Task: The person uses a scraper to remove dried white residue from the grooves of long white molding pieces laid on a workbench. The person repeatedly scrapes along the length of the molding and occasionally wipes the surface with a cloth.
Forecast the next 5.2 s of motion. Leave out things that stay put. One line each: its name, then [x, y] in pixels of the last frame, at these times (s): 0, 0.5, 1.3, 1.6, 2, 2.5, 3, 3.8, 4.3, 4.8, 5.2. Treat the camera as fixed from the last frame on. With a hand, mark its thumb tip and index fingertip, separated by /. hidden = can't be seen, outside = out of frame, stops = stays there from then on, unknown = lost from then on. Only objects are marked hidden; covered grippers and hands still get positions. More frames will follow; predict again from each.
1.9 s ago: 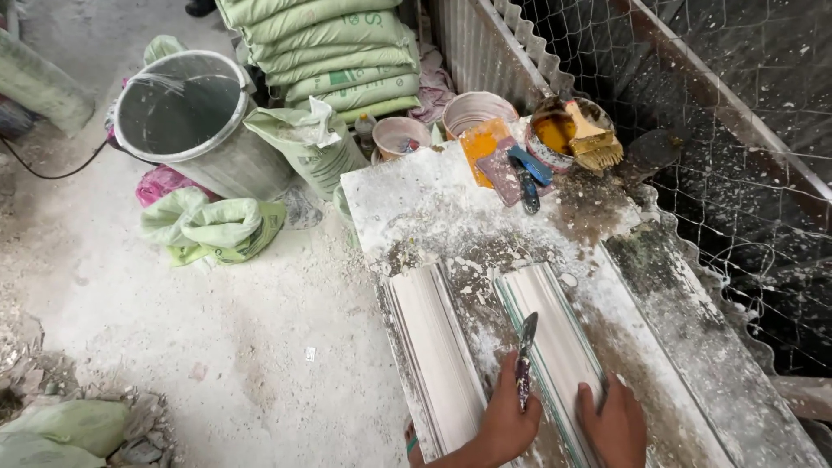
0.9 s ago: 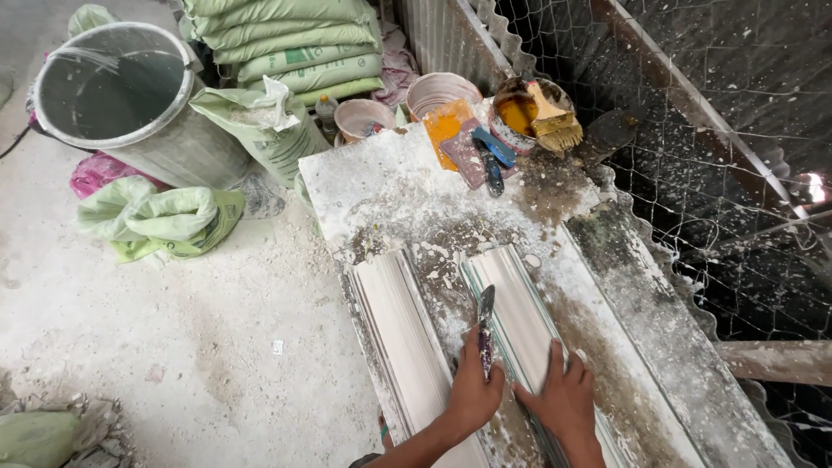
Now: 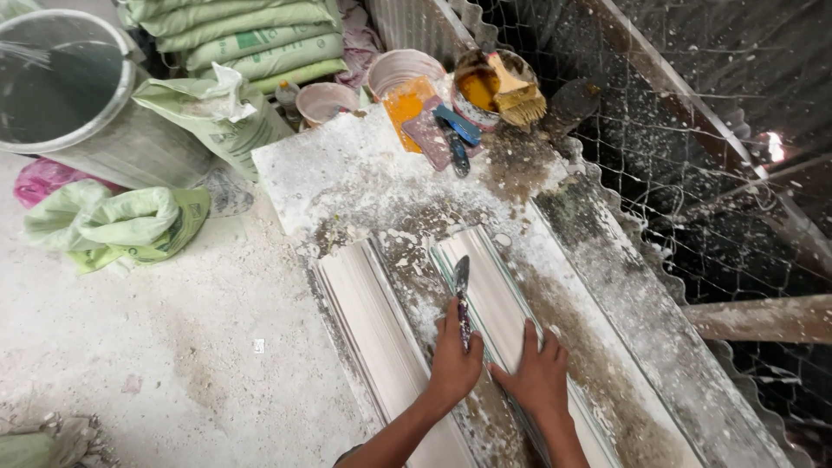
metal scraper with purple handle: [463, 300] [461, 291] [459, 272] [444, 255] [400, 298] [305, 217] [311, 204] [298, 202] [279, 201] stops
left hand: [475, 333]/[452, 297] [477, 324]/[452, 293] [472, 296]/[449, 269] [453, 284]/[438, 260] [410, 328]/[390, 305] [304, 230]/[303, 215] [312, 216]/[322, 223] [294, 223]/[292, 216] [283, 210]/[294, 209] [284, 217]/[294, 214] [271, 221]/[272, 196]
right hand: [492, 368]/[534, 320] [490, 362]/[531, 315] [491, 360]/[533, 312] [489, 360]/[530, 312] [489, 363]/[535, 312] [425, 328]/[436, 305] [378, 310]/[390, 296] [385, 309]/[398, 296] [386, 289]/[402, 274] [380, 265]/[396, 258] [380, 264]/[397, 250]

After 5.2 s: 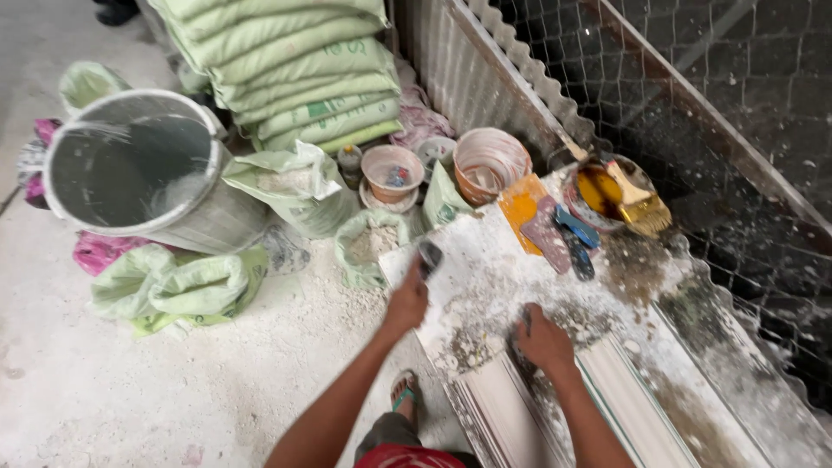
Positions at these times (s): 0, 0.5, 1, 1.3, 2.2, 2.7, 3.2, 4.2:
metal scraper with purple handle: [425, 265] [435, 263] hidden hidden [441, 255] [445, 251] [575, 346] [559, 333]
left hand: [420, 283]/[415, 257] [431, 282]/[427, 273] [425, 229]/[423, 228] [397, 242]/[394, 237] [445, 257]/[440, 244] [441, 265]/[436, 249] [556, 343]/[571, 320] [535, 329]/[545, 332]
right hand: [521, 322]/[532, 306] [519, 317]/[533, 293] [518, 317]/[540, 291] [518, 317]/[539, 290] [593, 432]/[601, 414] outside outside outside

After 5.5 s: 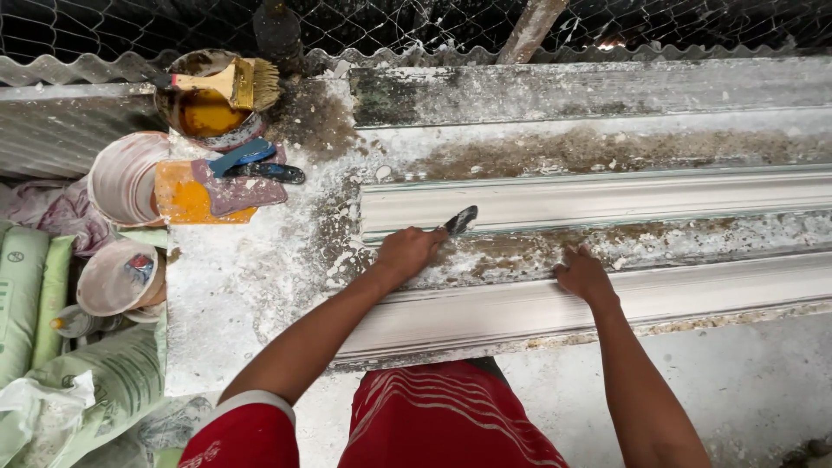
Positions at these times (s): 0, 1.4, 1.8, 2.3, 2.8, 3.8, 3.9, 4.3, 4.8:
metal scraper with purple handle: [452, 226] [572, 220] [664, 220] [804, 224] outside outside outside outside outside
left hand: [438, 246]/[446, 238] [556, 233]/[561, 234] [647, 230]/[650, 228] [783, 233]/[783, 232] outside outside outside outside outside
right hand: [558, 267]/[566, 249] [563, 271]/[572, 251] [673, 282]/[667, 269] outside outside outside outside outside outside

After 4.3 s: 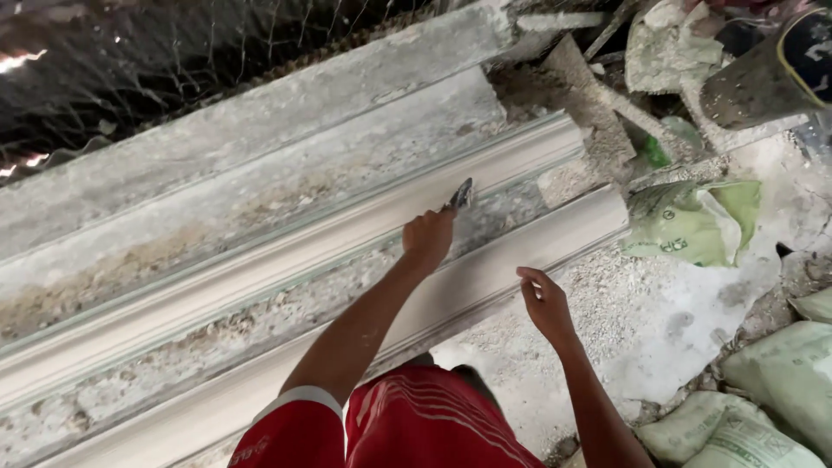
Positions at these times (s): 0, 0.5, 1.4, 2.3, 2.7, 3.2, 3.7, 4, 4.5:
metal scraper with purple handle: [456, 200] [516, 174] [460, 106] [515, 334] [504, 436] outside outside outside outside
left hand: [447, 222]/[450, 213] [509, 201]/[510, 197] [448, 124]/[454, 109] [537, 343]/[509, 341] [530, 440]/[502, 446] outside outside outside outside
right hand: [523, 279]/[519, 268] [559, 233]/[551, 225] [611, 195]/[601, 192] [537, 220]/[525, 219] [510, 328]/[500, 328] outside outside outside outside

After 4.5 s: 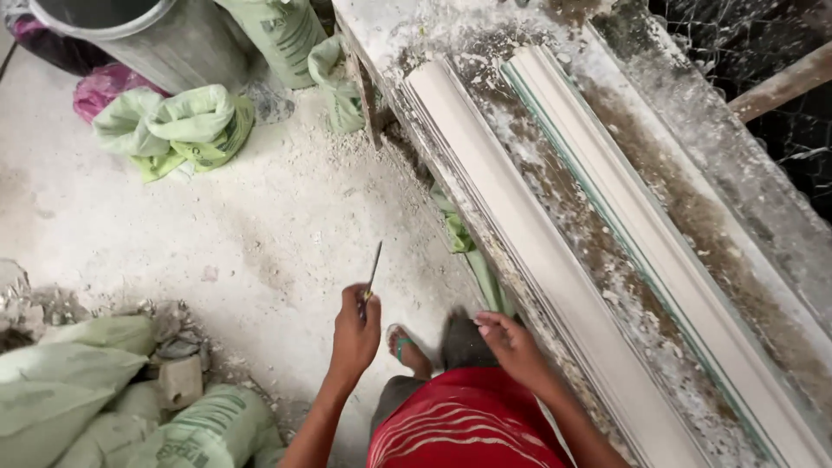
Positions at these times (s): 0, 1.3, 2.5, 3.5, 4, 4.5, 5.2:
metal scraper with purple handle: [370, 285] [345, 98] [452, 126] [428, 66] [407, 25] outside [422, 79]
left hand: [374, 297]/[366, 289] [343, 119]/[343, 111] [428, 118]/[440, 104] [405, 68]/[413, 60] [408, 33]/[417, 44] outside [394, 44]/[423, 59]
right hand: [484, 333]/[478, 319] [459, 134]/[458, 136] [454, 139]/[460, 128] [428, 79]/[433, 68] [402, 77]/[420, 41] [495, 159]/[507, 148] [505, 324]/[523, 367]

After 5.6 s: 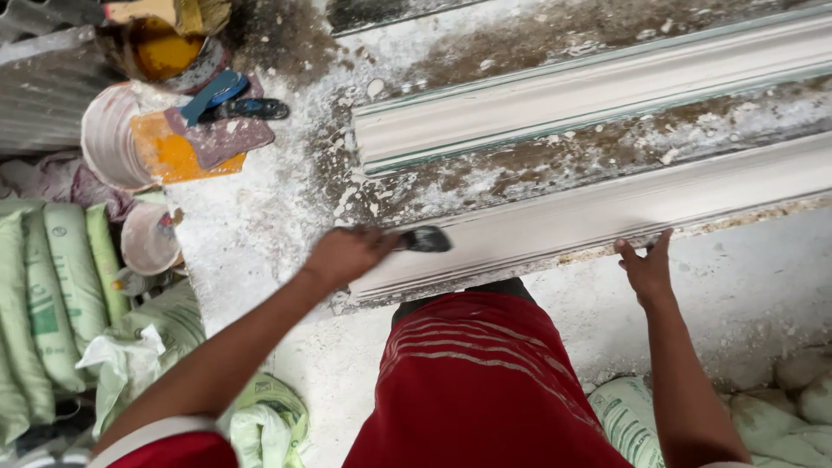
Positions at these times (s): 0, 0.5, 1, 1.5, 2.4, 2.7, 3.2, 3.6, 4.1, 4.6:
metal scraper with purple handle: [411, 241] [459, 232] [636, 182] [799, 133] outside outside outside outside outside outside
left hand: [371, 247]/[394, 230] [426, 235]/[440, 222] [601, 184]/[610, 174] [766, 130]/[770, 123] outside outside outside outside outside outside
right hand: [620, 240]/[675, 228] [605, 240]/[658, 227] [623, 245]/[657, 236] [792, 239]/[784, 222] outside outside outside outside outside outside

